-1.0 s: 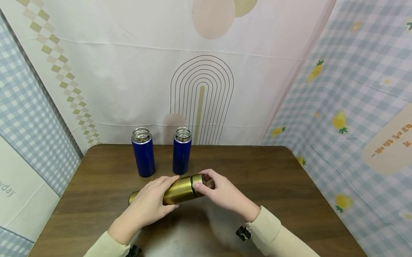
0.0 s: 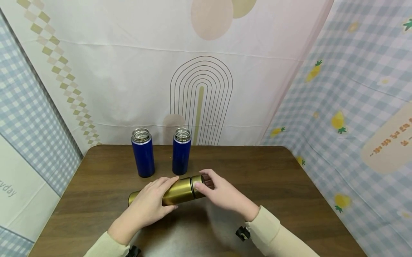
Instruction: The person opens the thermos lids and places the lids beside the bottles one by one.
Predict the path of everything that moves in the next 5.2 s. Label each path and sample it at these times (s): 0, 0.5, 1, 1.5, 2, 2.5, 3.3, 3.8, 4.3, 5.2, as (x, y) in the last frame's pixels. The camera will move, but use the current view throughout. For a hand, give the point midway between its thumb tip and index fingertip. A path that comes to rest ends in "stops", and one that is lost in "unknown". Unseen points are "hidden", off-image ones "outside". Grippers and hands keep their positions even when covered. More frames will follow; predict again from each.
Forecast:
gold thermos bottle: (162, 194) (161, 194) (161, 195) (165, 195) (167, 194) (171, 191) (179, 183) (186, 176) (201, 167) (211, 164)
gold thermos lid: (199, 186) (199, 187) (199, 188) (208, 183) (212, 179) (219, 178) (234, 180) (234, 184) (232, 185) (228, 187)
left hand: (180, 191) (180, 192) (179, 194) (173, 192) (174, 191) (176, 189) (185, 184) (192, 176) (206, 166) (214, 158)
right hand: (198, 178) (197, 184) (198, 188) (207, 183) (211, 180) (216, 176) (232, 177) (234, 180) (232, 182) (228, 184)

